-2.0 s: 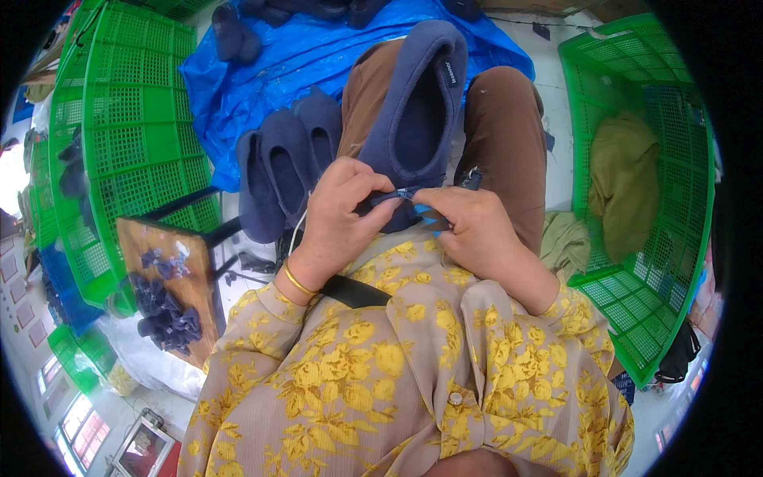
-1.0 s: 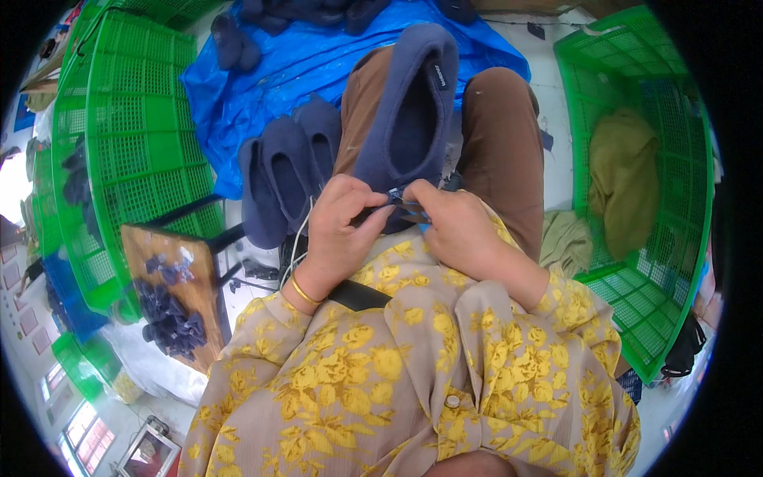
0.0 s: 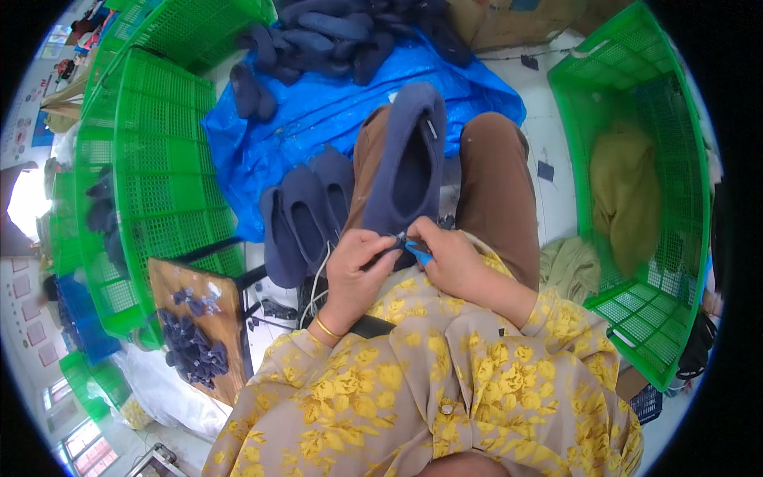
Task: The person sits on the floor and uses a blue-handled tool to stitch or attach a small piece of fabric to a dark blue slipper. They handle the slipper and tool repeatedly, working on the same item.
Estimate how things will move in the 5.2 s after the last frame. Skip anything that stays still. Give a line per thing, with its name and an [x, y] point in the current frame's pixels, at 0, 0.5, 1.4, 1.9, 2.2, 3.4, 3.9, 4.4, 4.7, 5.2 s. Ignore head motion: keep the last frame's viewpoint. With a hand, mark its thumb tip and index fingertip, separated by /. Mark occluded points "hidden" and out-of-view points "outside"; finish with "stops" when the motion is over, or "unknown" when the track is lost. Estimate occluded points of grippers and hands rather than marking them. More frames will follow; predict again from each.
navy slipper with bow: [405, 167] [405, 167] [418, 158] [438, 168] [418, 155] [426, 212] stops
black thread snips: [436, 233] [433, 225] [427, 211] [464, 217] [495, 222] hidden hidden [536, 252] [535, 270] [528, 269]
left hand: [394, 254]/[392, 241] [394, 257]/[394, 245] [397, 255]/[398, 245] [381, 231]/[422, 210] [405, 209]/[401, 206] [394, 180]/[395, 171] [388, 143]/[385, 146] [379, 127]/[391, 117] [415, 126]/[424, 102] [434, 100]/[422, 85]
right hand: [425, 255]/[416, 236] [402, 250]/[392, 226] [397, 237]/[387, 222] [416, 230]/[417, 223] [451, 234]/[449, 224] [491, 221]/[491, 219] [490, 226]/[487, 220] [516, 250]/[517, 248] [514, 268]/[512, 265] [506, 268]/[503, 266]

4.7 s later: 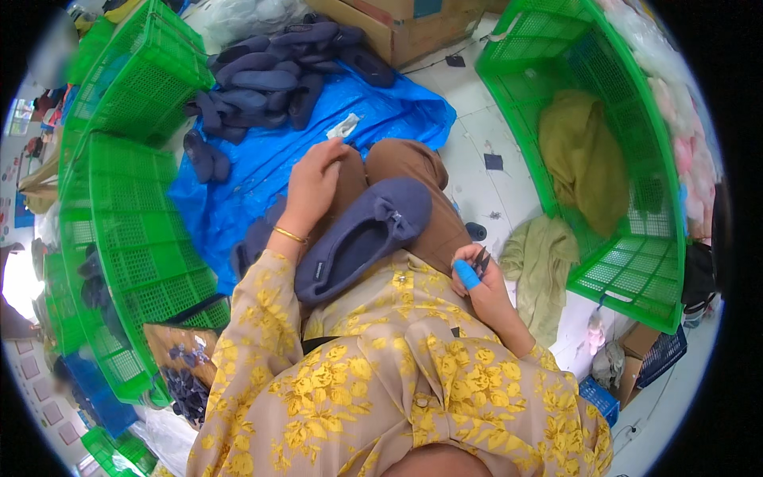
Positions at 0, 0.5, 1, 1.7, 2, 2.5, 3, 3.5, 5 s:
navy slipper with bow: [362, 237] [362, 237] [372, 235] [380, 240] [379, 238] [381, 237] [379, 227] [382, 224] [384, 241]
black thread snips: [479, 262] [472, 263] [469, 264] [464, 240] [462, 230] [467, 201] [471, 215] [469, 215] [452, 223]
sewing needle with dark thread: hidden hidden hidden hidden hidden [420, 217] [424, 241] [420, 232] [403, 226]
left hand: [336, 161]/[340, 136] [345, 134]/[336, 121] [386, 203]/[377, 204] [392, 210]/[388, 208] [381, 197]/[382, 204] [388, 199]/[384, 205] [398, 261]/[408, 252] [405, 223]/[399, 212] [390, 209]/[389, 209]
right hand: [457, 266]/[455, 263] [449, 268]/[447, 266] [447, 267]/[446, 266] [570, 274]/[568, 276] [426, 249]/[434, 244] [439, 200]/[456, 219] [445, 227]/[461, 241] [441, 228]/[456, 242] [415, 238]/[414, 234]

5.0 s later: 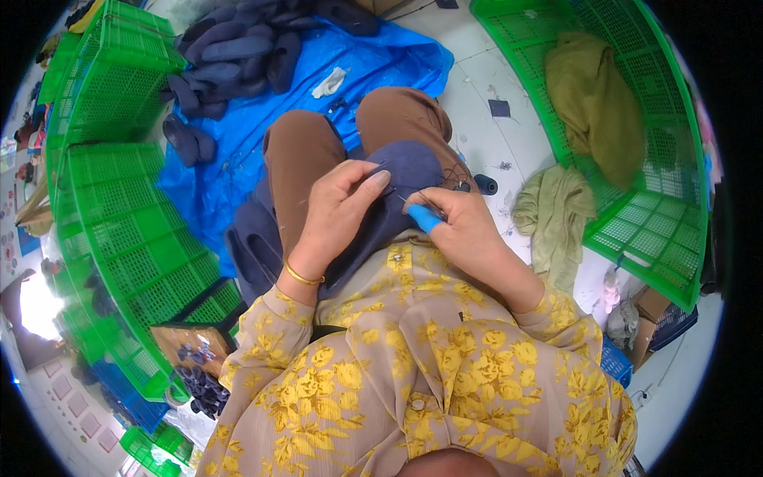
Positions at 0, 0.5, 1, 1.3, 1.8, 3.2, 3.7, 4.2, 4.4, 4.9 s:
navy slipper with bow: [379, 215] [379, 215] [378, 215] [377, 216] [377, 218] [383, 210] [387, 200] [388, 193] [388, 199] [371, 219]
black thread snips: [459, 190] [456, 185] [455, 187] [454, 187] [460, 191] [575, 106] [657, 267] [659, 412] [648, 450] [452, 158]
sewing needle with dark thread: [401, 197] [399, 194] [399, 191] [398, 189] [401, 190] [504, 145] hidden hidden hidden [393, 191]
left hand: [382, 177]/[383, 177] [384, 178]/[383, 179] [385, 174]/[384, 179] [388, 176]/[390, 184] [383, 176]/[389, 180] [389, 169]/[388, 176] [389, 169]/[381, 168] [413, 188]/[396, 189] [396, 187]/[393, 182] [383, 196]/[387, 192]
right hand: [415, 210]/[414, 204] [416, 206]/[417, 205] [421, 209]/[409, 196] [417, 206]/[405, 191] [418, 207]/[412, 193] [549, 106]/[538, 79] unknown

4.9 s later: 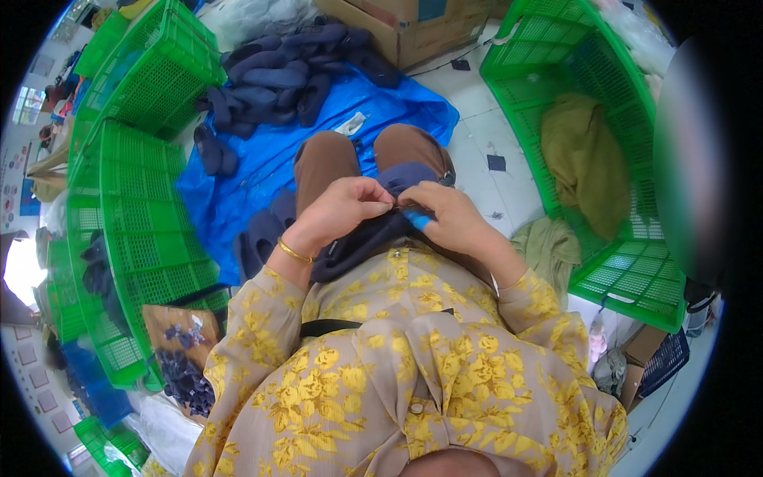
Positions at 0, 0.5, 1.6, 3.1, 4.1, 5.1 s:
navy slipper with bow: [376, 227] [378, 223] [389, 211] [385, 207] [391, 209] [388, 217]
black thread snips: [446, 182] [522, 183] hidden [516, 170] [653, 221] [443, 195]
left hand: [388, 208]/[391, 206] [376, 201]/[383, 200] [399, 190]/[377, 203] [409, 219]/[408, 216] [406, 201]/[408, 199] [398, 194]/[395, 195]
right hand: [415, 213]/[404, 201] [510, 175]/[509, 172] [694, 308]/[700, 291] [494, 167]/[487, 161] [663, 212]/[661, 203] [424, 222]/[423, 207]

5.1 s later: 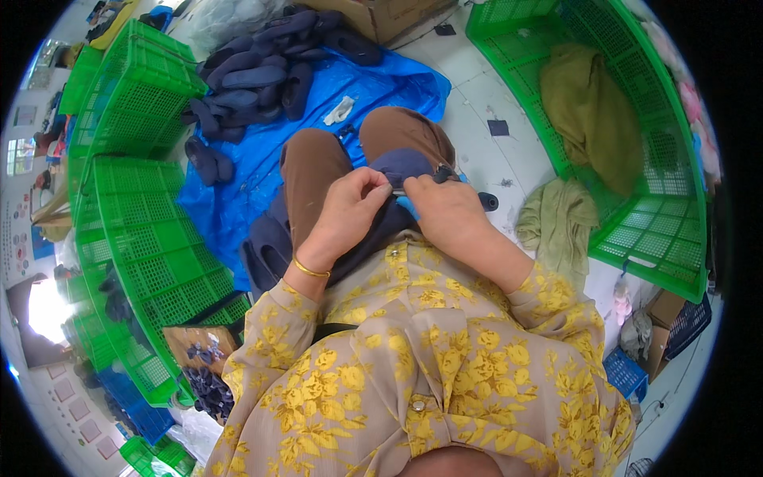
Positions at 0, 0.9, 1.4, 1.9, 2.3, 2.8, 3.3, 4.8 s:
navy slipper with bow: [381, 212] [76, 303] hidden hidden hidden hidden hidden hidden
navy slipper: hidden [265, 267] [273, 244] [370, 193] [369, 183] stops
small navy fabric bow: hidden hidden hidden hidden hidden [188, 319] [371, 259] [373, 298]
black thread snips: [439, 179] hidden hidden [570, 140] [556, 147] [556, 149] [454, 220] [441, 282]
left hand: [387, 186]/[385, 187] [114, 310]/[115, 305] [291, 257]/[287, 258] [359, 222]/[356, 221] [199, 303]/[193, 303] [201, 326]/[202, 330] [361, 271]/[353, 249] [367, 300]/[367, 286]
right hand: [422, 210]/[418, 194] [502, 145]/[495, 149] [704, 182]/[701, 173] [553, 145]/[554, 127] [544, 149]/[544, 134] [537, 150]/[538, 127] [402, 268]/[390, 250] [441, 300]/[394, 291]

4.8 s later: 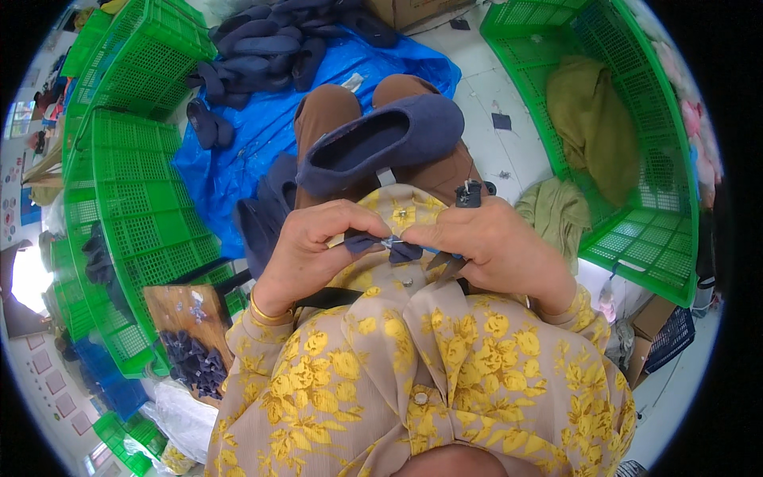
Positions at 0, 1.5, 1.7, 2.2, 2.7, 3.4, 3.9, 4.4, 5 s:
navy slipper: [381, 143] [381, 143] [381, 143] [381, 143] [381, 143] [392, 147] [389, 165] stops
small navy fabric bow: [385, 246] [401, 253] [398, 235] [406, 226] [386, 199] [459, 143] [430, 148] [427, 147] [430, 153]
black thread snips: [458, 233] [449, 214] [481, 186] [477, 206] [485, 180] [491, 158] [474, 158] [483, 154] [485, 156]
sewing needle with dark thread: [398, 238] [406, 246] [423, 219] hidden hidden hidden hidden hidden hidden
left hand: [377, 251]/[379, 234] [396, 251]/[397, 242] [391, 236]/[391, 229] [401, 223]/[402, 219] [377, 196]/[378, 201] [393, 135]/[398, 140] [406, 152]/[412, 154] [404, 153]/[408, 152] [428, 140]/[418, 155]
right hand: [455, 254]/[411, 237] [439, 255]/[415, 231] [439, 223]/[426, 203] [441, 202]/[440, 187] [708, 190]/[704, 201] [465, 158]/[465, 147] [443, 158]/[440, 157] [440, 161]/[438, 155] [438, 171]/[440, 159]

